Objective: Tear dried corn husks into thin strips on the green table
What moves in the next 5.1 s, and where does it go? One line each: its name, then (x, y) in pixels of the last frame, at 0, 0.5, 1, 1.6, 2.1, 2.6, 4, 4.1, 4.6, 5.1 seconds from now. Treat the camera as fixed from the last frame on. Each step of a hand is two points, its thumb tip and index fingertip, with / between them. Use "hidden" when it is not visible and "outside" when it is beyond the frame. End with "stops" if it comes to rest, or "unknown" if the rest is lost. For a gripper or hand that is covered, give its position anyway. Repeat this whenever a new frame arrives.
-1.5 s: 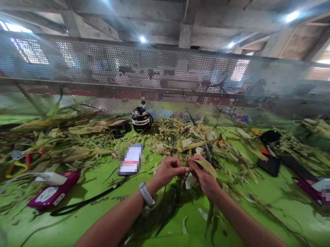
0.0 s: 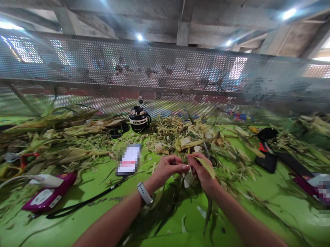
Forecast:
yellow-green corn husk piece: (205, 165) (205, 165) (195, 154) (164, 153) (159, 153) (157, 153) (171, 158) (175, 161) (187, 153) (199, 151)
black-handled scissors: (207, 153) (207, 153) (207, 153) (207, 153) (209, 155) (179, 164) (201, 156) (199, 148) stops
left hand: (188, 167)/(183, 165) (185, 162)/(183, 168) (189, 173)/(189, 173) (176, 151)/(168, 152) (172, 149)/(171, 148) (167, 145)/(165, 152) (185, 165)/(182, 164) (186, 172)/(184, 173) (188, 175)/(186, 176) (185, 161)/(184, 160)
right hand: (189, 157)/(189, 160) (187, 159)/(188, 161) (187, 159)/(193, 164) (215, 156)/(216, 159) (215, 159)/(218, 164) (178, 168)/(184, 167) (205, 157)/(206, 158) (196, 158)/(196, 157) (188, 157)/(190, 161) (190, 154)/(193, 160)

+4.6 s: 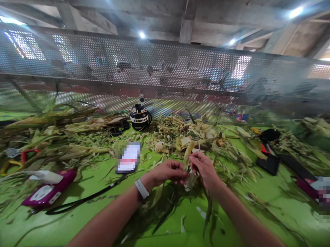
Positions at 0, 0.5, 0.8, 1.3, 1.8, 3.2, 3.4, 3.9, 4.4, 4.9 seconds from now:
yellow-green corn husk piece: (188, 153) (200, 151) (202, 152) (197, 154) (198, 152) (205, 164) (205, 164) (205, 164) (204, 163) (197, 152)
left hand: (189, 176)/(186, 176) (185, 161)/(184, 159) (183, 161)/(184, 162) (186, 163)/(185, 166) (186, 161)/(185, 165) (188, 166)/(184, 170) (188, 167)/(184, 170) (188, 167)/(186, 170) (189, 170)/(183, 172) (189, 169)/(187, 169)

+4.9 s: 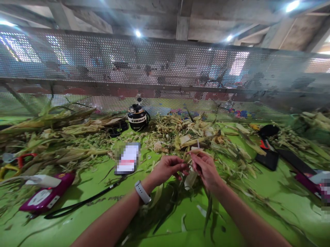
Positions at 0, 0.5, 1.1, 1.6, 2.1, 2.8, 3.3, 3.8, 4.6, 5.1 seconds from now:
yellow-green corn husk piece: (195, 150) (196, 151) (195, 152) (181, 156) (178, 157) (185, 157) (177, 166) (174, 166) (187, 148) (182, 149)
left hand: (188, 167)/(187, 168) (188, 165)/(186, 169) (188, 166)/(185, 170) (167, 142)/(167, 145) (180, 154)/(175, 161) (185, 165)/(182, 170) (172, 171)/(169, 171) (169, 155)/(165, 160) (185, 161)/(182, 164) (183, 155)/(179, 162)
right hand: (191, 154)/(188, 156) (191, 153)/(192, 161) (188, 155)/(192, 167) (186, 158)/(190, 163) (186, 166)/(182, 158) (189, 158)/(191, 149) (184, 167)/(184, 158) (182, 167)/(181, 170) (181, 164)/(185, 159) (183, 169)/(179, 165)

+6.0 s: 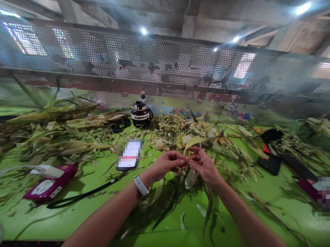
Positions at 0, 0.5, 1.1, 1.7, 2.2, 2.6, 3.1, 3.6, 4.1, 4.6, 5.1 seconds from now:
right hand: (188, 159)/(188, 151) (189, 158)/(188, 151) (189, 163)/(188, 162) (189, 163)/(188, 163) (189, 160)/(190, 158) (189, 159)/(190, 150) (189, 159)/(189, 156) (189, 156)/(189, 152) (192, 163)/(185, 160) (193, 164)/(185, 162) (192, 162)/(186, 161)

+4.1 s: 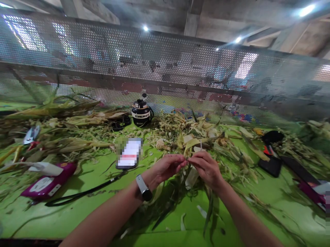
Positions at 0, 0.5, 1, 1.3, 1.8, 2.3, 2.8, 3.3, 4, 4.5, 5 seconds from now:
yellow-green corn husk piece: (191, 144) (191, 144) (190, 143) (190, 142) (195, 149) (193, 143) (190, 147) (188, 146) (189, 146) (197, 156) (199, 162)
left hand: (184, 159)/(183, 159) (185, 159)/(185, 159) (186, 161)/(185, 161) (186, 159)/(184, 159) (189, 160)/(187, 159) (189, 162)/(187, 159) (189, 165)/(185, 163) (188, 162)/(184, 161) (186, 163)/(183, 161) (188, 162)/(188, 163) (187, 169)/(190, 169)
right hand: (193, 163)/(186, 161) (195, 165)/(186, 163) (193, 163)/(188, 162) (191, 159)/(191, 160) (190, 157)/(186, 162) (190, 161)/(190, 167) (189, 163)/(191, 169) (189, 163)/(189, 169) (189, 164)/(189, 169) (189, 160)/(191, 168) (192, 165)/(195, 168)

